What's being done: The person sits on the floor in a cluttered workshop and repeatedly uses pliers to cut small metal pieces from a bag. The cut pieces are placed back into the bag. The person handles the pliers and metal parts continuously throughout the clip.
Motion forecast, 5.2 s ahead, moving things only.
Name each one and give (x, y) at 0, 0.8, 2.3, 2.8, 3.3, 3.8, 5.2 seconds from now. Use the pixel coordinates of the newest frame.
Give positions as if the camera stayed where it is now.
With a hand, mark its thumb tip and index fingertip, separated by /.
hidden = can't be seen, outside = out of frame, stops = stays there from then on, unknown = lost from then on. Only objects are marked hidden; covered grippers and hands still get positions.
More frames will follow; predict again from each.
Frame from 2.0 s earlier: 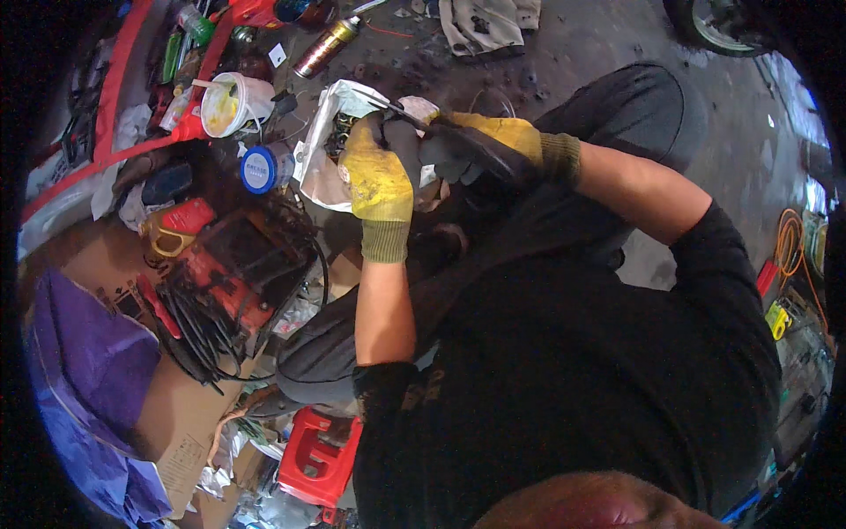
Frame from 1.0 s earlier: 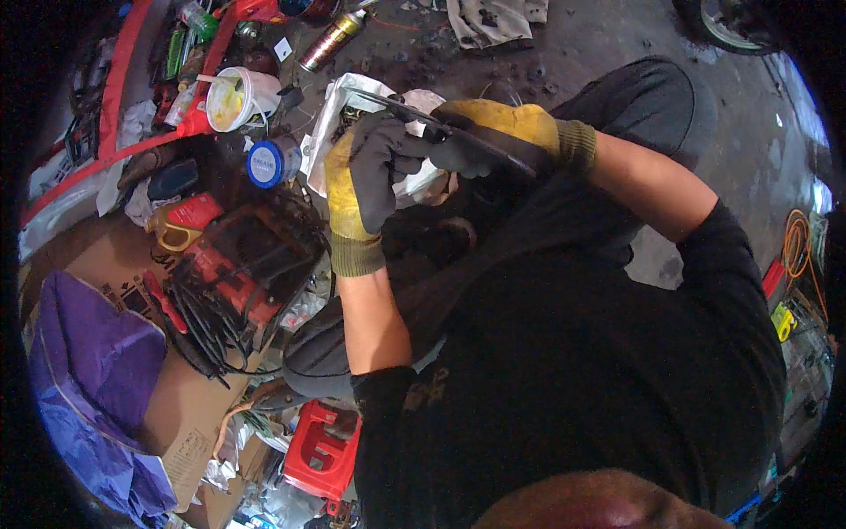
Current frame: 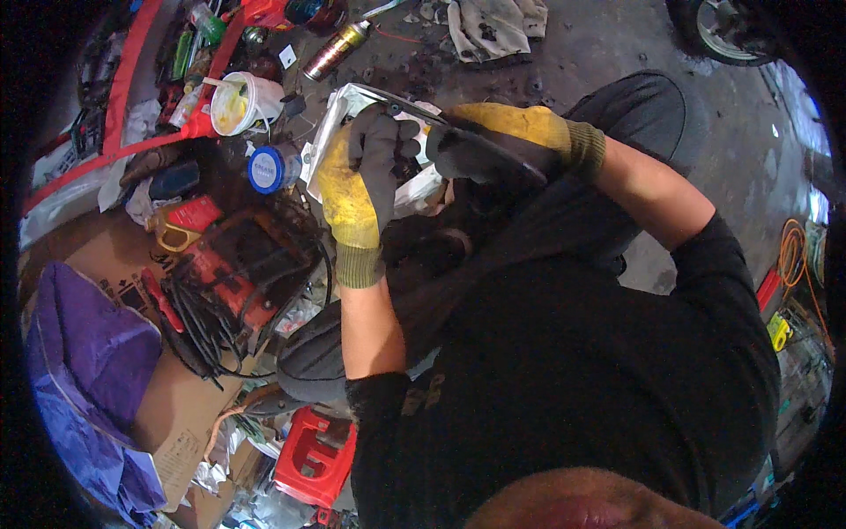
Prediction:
large metal scissors with dark handles: (436, 119) (442, 129) (436, 132) (431, 108) (487, 78) (450, 97) (450, 85)
left hand: (384, 121)/(390, 110) (371, 121)/(375, 107) (379, 132)/(382, 96) (387, 109)/(364, 84) (432, 73)/(423, 52) (404, 81)/(402, 71) (403, 84)/(403, 75)
right hand: (474, 161)/(440, 116) (450, 158)/(427, 117) (458, 156)/(434, 112) (457, 132)/(444, 102) (498, 110)/(486, 73) (453, 129)/(449, 93) (469, 106)/(453, 78)

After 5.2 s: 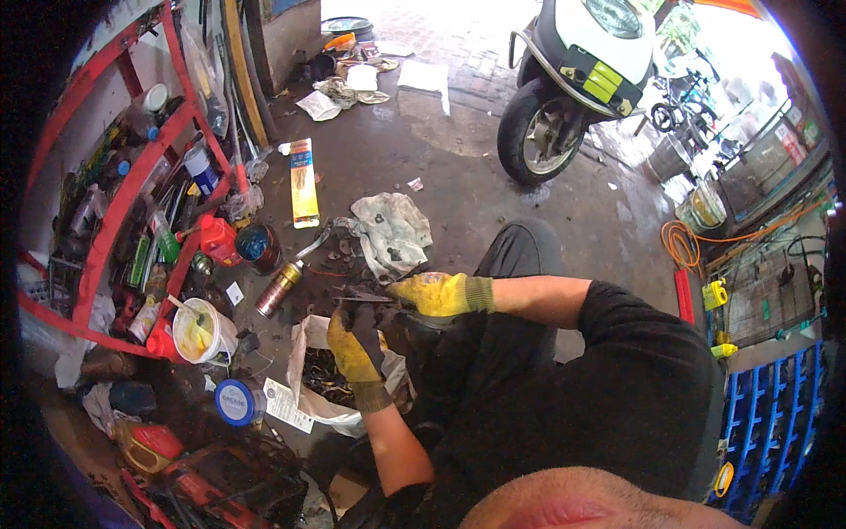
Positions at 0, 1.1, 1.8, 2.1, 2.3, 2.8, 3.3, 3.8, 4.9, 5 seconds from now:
large metal scissors with dark handles: (390, 300) (372, 355) (376, 356) (374, 359) (376, 358) (380, 360) (378, 361) (384, 360) (382, 355) (381, 352)
small black connector piece: hidden (338, 359) (336, 364) (340, 365) (342, 363) (341, 352) (351, 353) (348, 345) (354, 364) (352, 363)
left hand: (364, 304)/(359, 299) (365, 360)/(350, 346) (362, 372)/(350, 356) (364, 368)/(357, 359) (366, 363)/(358, 355) (368, 362)/(353, 355) (375, 365)/(361, 361) (375, 358)/(366, 353) (378, 369)/(386, 361) (378, 367)/(387, 357)
right hand: (408, 312)/(390, 294) (402, 375)/(380, 351) (402, 367)/(384, 346) (402, 362)/(383, 343) (408, 360)/(389, 346) (410, 381)/(384, 359) (411, 384)/(382, 359) (407, 389)/(383, 358) (403, 350)/(382, 337) (402, 347)/(382, 334)

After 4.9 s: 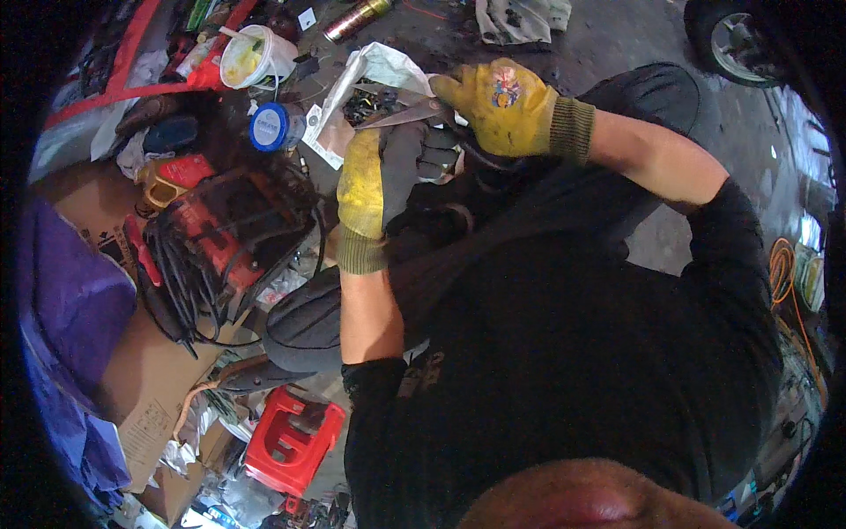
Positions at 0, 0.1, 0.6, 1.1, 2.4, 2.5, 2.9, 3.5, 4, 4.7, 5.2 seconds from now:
large metal scissors with dark handles: (434, 107) (435, 103) (434, 100) (436, 98) (428, 93) (429, 91) (436, 89) (436, 91) (421, 86) stops
small black connector piece: (386, 102) (383, 100) (385, 95) (376, 86) (372, 70) (371, 68) (378, 72) (378, 75) (368, 76) stops
left hand: (412, 119)/(432, 114) (413, 115)/(434, 110) (414, 109)/(435, 101) (399, 107)/(406, 97) (371, 105)/(372, 73) (383, 98)/(371, 70) (396, 110)/(361, 85) (393, 103)/(379, 91) (386, 95)/(373, 94) (397, 86)/(393, 89) (392, 92)/(388, 85)
right hand: (462, 112)/(445, 87) (463, 108)/(446, 83) (460, 99)/(450, 77) (464, 109)/(441, 88) (435, 114)/(436, 93) (441, 110)/(441, 93) (453, 100)/(452, 89) (461, 110)/(452, 87) (458, 100)/(444, 68) (460, 113)/(450, 76) (459, 116)/(443, 88)

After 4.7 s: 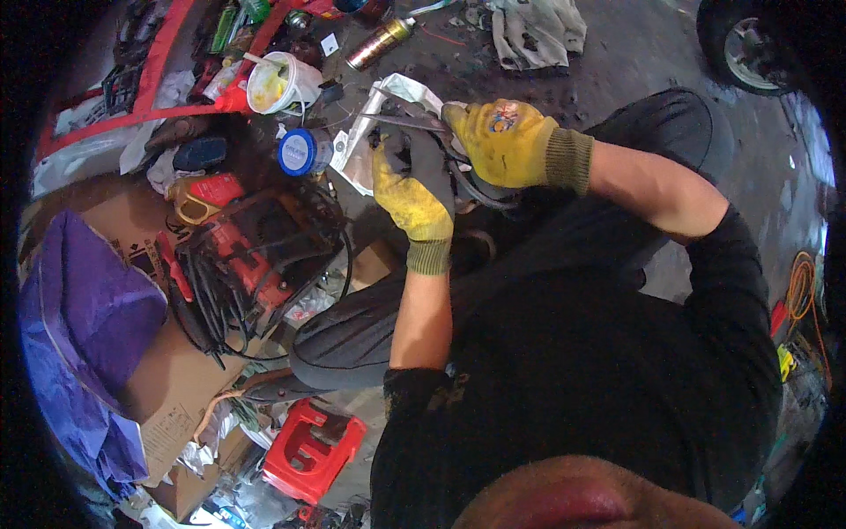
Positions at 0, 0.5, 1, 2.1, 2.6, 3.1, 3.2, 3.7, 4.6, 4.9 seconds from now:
left hand: (415, 125)/(412, 127) (411, 130)/(408, 122) (379, 133)/(386, 115) (417, 137)/(407, 127) (430, 135)/(418, 124) (424, 128)/(406, 115) (423, 128)/(406, 114) (388, 137)/(389, 118) (393, 151)/(389, 132) (389, 142)/(383, 131)
right hand: (478, 148)/(467, 112) (476, 151)/(461, 122) (460, 184)/(444, 135) (466, 133)/(447, 102) (469, 133)/(448, 101) (465, 140)/(454, 109) (466, 140)/(453, 109) (455, 153)/(445, 124) (465, 143)/(449, 119) (485, 177)/(450, 140)

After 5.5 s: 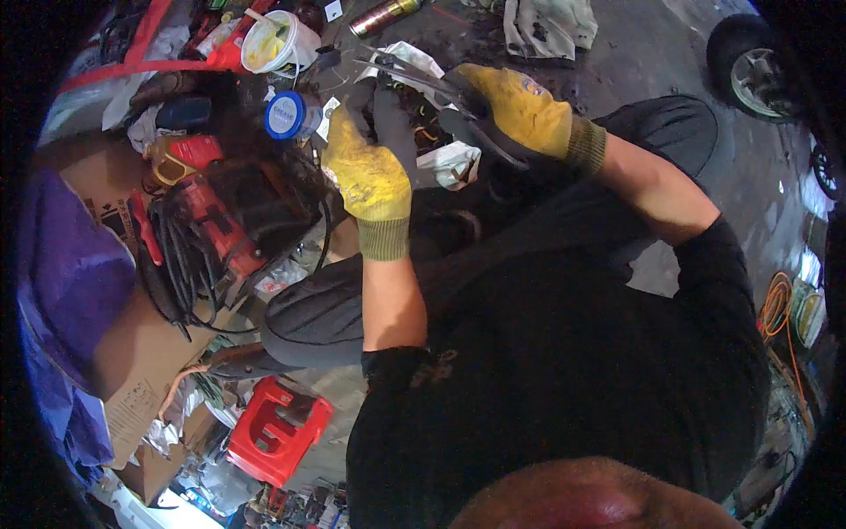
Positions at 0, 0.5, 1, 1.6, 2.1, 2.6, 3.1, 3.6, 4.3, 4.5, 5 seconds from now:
large metal scissors with dark handles: (447, 89) (446, 75) (453, 86) (454, 80) (453, 88) (452, 81) (457, 73) (456, 72) (451, 72) (452, 73) (510, 40)
small black connector piece: (385, 65) (389, 64) (382, 68) (390, 61) (399, 79) (404, 71) (406, 66) (410, 75) (418, 67) (423, 63) (428, 60)
left hand: (386, 96)/(371, 86) (393, 100)/(378, 95) (380, 85)/(360, 72) (381, 103)/(378, 69) (430, 105)/(421, 89) (406, 100)/(409, 89) (410, 104)/(403, 89) (417, 105)/(421, 96) (420, 92)/(427, 85) (424, 90)/(431, 88) (456, 35)/(462, 21)
right hand: (457, 111)/(447, 84) (467, 90)/(465, 53) (470, 100)/(465, 78) (478, 101)/(459, 69) (477, 103)/(454, 70) (464, 95)/(460, 57) (476, 91)/(459, 47) (485, 75)/(463, 35) (474, 85)/(458, 46) (474, 88)/(462, 51) (499, 69)/(494, 40)

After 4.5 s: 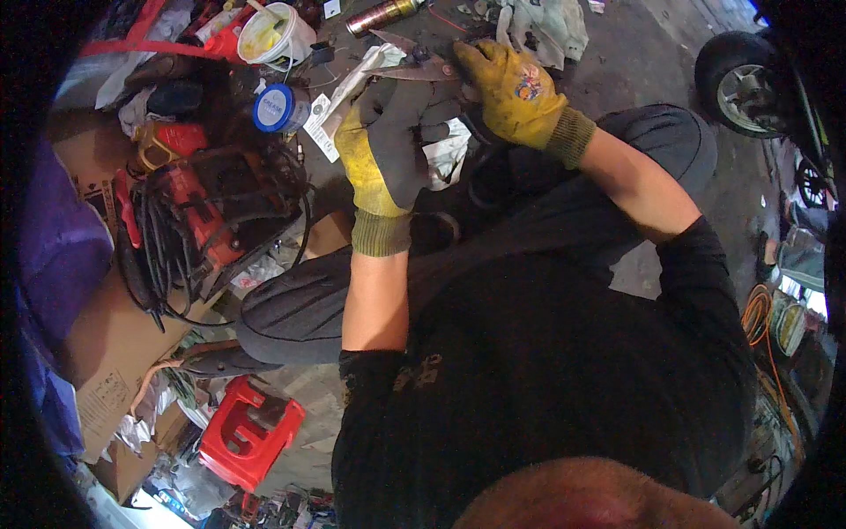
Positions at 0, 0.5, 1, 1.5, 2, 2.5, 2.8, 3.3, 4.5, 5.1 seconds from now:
large metal scissors with dark handles: (444, 70) (503, 43) (477, 33) (455, 51) (456, 56) (457, 65) (461, 74) (461, 80) (462, 108) (466, 83)
small black connector piece: (419, 56) (424, 53) (430, 50) (436, 47) (433, 50) (416, 60) (420, 69) (418, 70) (408, 85) hidden
left hand: (418, 80)/(424, 80) (452, 33)/(460, 21) (413, 46)/(426, 34) (445, 53)/(457, 41) (436, 64)/(454, 52) (445, 74)/(453, 71) (433, 82)/(446, 81) (438, 96)/(450, 101) (391, 109)/(413, 94) (387, 64)/(403, 48)
right hand: (465, 86)/(456, 50) (490, 70)/(487, 43) (493, 54)/(494, 11) (478, 79)/(478, 28) (475, 74)/(476, 26) (487, 74)/(470, 32) (488, 79)/(469, 40) (491, 94)/(471, 58) (490, 173)/(464, 148) (486, 106)/(482, 73)

